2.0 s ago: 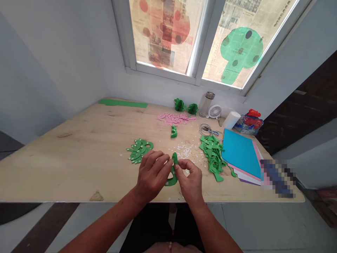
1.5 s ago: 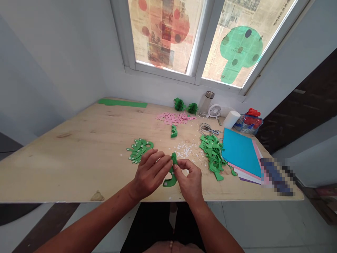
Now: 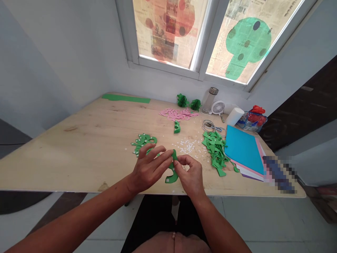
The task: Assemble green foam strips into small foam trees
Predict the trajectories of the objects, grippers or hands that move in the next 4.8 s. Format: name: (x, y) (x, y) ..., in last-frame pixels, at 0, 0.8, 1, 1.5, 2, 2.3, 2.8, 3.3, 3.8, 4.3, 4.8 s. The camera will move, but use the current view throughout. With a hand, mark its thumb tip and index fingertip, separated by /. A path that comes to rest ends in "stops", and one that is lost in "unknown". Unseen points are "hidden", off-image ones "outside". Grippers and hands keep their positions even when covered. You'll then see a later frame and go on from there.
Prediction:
green 3-shaped foam piece: (174, 167) (174, 168) (174, 169) (172, 160) (175, 155) (176, 158) (175, 160) (175, 161) stops
left hand: (168, 160)/(173, 163) (173, 155)/(172, 155) (172, 154)/(171, 155) (168, 153)/(167, 153) (171, 160)/(174, 160) (172, 158)/(172, 158) (173, 157)/(169, 157) (173, 158)/(168, 157) (173, 157)/(167, 156) stops
right hand: (175, 161)/(173, 163) (176, 163)/(174, 164) (176, 163)/(173, 164) (183, 160)/(184, 154) (176, 161)/(174, 167) (177, 162)/(173, 166) (178, 162)/(174, 167) (178, 163)/(175, 168) (179, 164)/(175, 169) stops

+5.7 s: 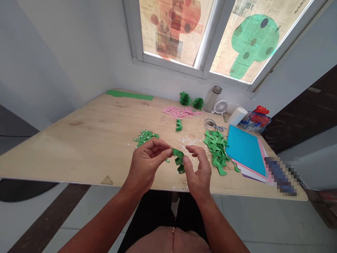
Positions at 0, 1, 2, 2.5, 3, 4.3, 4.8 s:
left hand: (174, 151)/(169, 149) (175, 151)/(170, 149) (178, 154)/(173, 142) (176, 153)/(175, 144) (174, 152)/(173, 143) (174, 156)/(170, 145) (171, 153)/(168, 146)
right hand: (187, 158)/(185, 150) (181, 157)/(181, 158) (182, 157)/(181, 159) (182, 158)/(181, 159) (181, 160)/(180, 159) stops

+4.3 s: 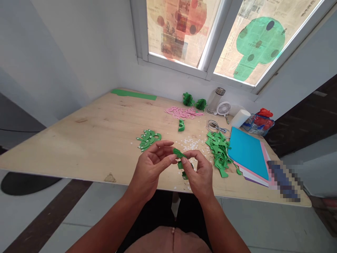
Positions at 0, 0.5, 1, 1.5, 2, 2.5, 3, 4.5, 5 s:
green 3-shaped foam piece: (181, 163) (180, 165) (181, 166) (180, 169) (181, 171) (182, 166) (183, 167) (178, 184) (177, 189)
left hand: (178, 155)/(173, 145) (174, 153)/(172, 146) (171, 150)/(173, 148) (173, 155)/(170, 150) (172, 155)/(173, 149) (177, 158)/(172, 151) (185, 174)/(183, 170) (180, 187)/(179, 190) (180, 192)/(177, 193)
right hand: (183, 159)/(182, 159) (182, 160)/(181, 160) (182, 160)/(182, 159) (180, 163)/(181, 162) (180, 163)/(181, 163) (181, 171)/(180, 163) (184, 174)/(183, 170) (180, 190)/(176, 191) (180, 196)/(175, 197)

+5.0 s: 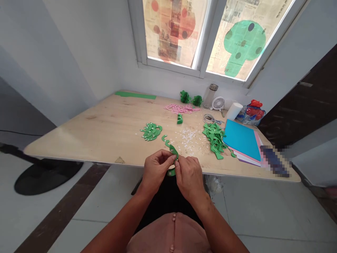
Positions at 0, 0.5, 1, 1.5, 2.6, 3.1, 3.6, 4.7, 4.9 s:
green 3-shaped foam piece: (174, 158) (177, 169) (180, 170) (176, 164) (178, 158) (178, 152) stops
left hand: (177, 157)/(174, 160) (179, 165)/(178, 168) (183, 169)/(181, 167) (177, 162)/(177, 161) (177, 159)/(177, 160) (178, 154)/(177, 155) (180, 152)/(178, 149) (173, 151)/(173, 153) (172, 150)/(171, 151)
right hand: (177, 163)/(174, 167) (178, 160)/(178, 162) (182, 160)/(181, 162) (179, 153)/(176, 155) (182, 147)/(180, 150) (184, 144)/(179, 146) (182, 146)/(181, 149) (185, 146)/(183, 149) (186, 146)/(185, 149)

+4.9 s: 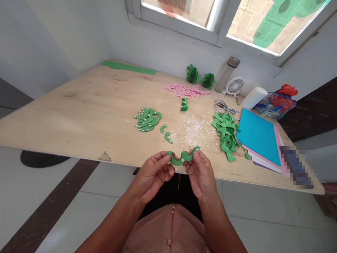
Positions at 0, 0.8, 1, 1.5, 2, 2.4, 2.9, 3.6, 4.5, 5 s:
green 3-shaped foam piece: (184, 157) (180, 164) (178, 167) (174, 164) (174, 174) (170, 174) (171, 173) (176, 154) (178, 154) (177, 150)
left hand: (173, 156)/(173, 156) (169, 158)/(169, 163) (170, 159)/(168, 163) (162, 160)/(164, 164) (164, 167)/(165, 172) (163, 166)/(162, 172) (162, 166)/(161, 171) (165, 152)/(165, 154) (178, 155)/(176, 157) (178, 153)/(176, 151)
right hand: (194, 152)/(192, 154) (191, 160)/(186, 162) (189, 165)/(183, 165) (187, 157)/(182, 161) (185, 162)/(184, 171) (183, 164)/(181, 172) (184, 165)/(184, 173) (183, 161)/(180, 154) (178, 161)/(176, 157) (186, 158)/(184, 155)

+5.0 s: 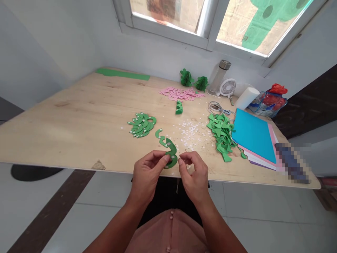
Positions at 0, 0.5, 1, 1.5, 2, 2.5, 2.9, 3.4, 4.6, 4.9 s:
green 3-shaped foam piece: (171, 154) (174, 151) (172, 152) (171, 153) (167, 154) (172, 156) (174, 164) (172, 163) (172, 155) (176, 155)
left hand: (172, 157)/(170, 156) (174, 159)/(174, 157) (171, 158)/(170, 156) (171, 158)/(169, 156) (168, 155)/(164, 156) (171, 157)/(169, 159) (171, 155)/(172, 152) (174, 155)/(172, 154) (174, 146)/(170, 146) (177, 149)/(175, 148)
right hand: (180, 162)/(178, 159) (176, 160)/(176, 163) (177, 159)/(176, 162) (178, 160)/(177, 162) (191, 152)/(186, 149) (179, 153)/(176, 152) (174, 158)/(174, 158) (173, 159)/(172, 160) (187, 149)/(181, 151) (176, 155)/(175, 156)

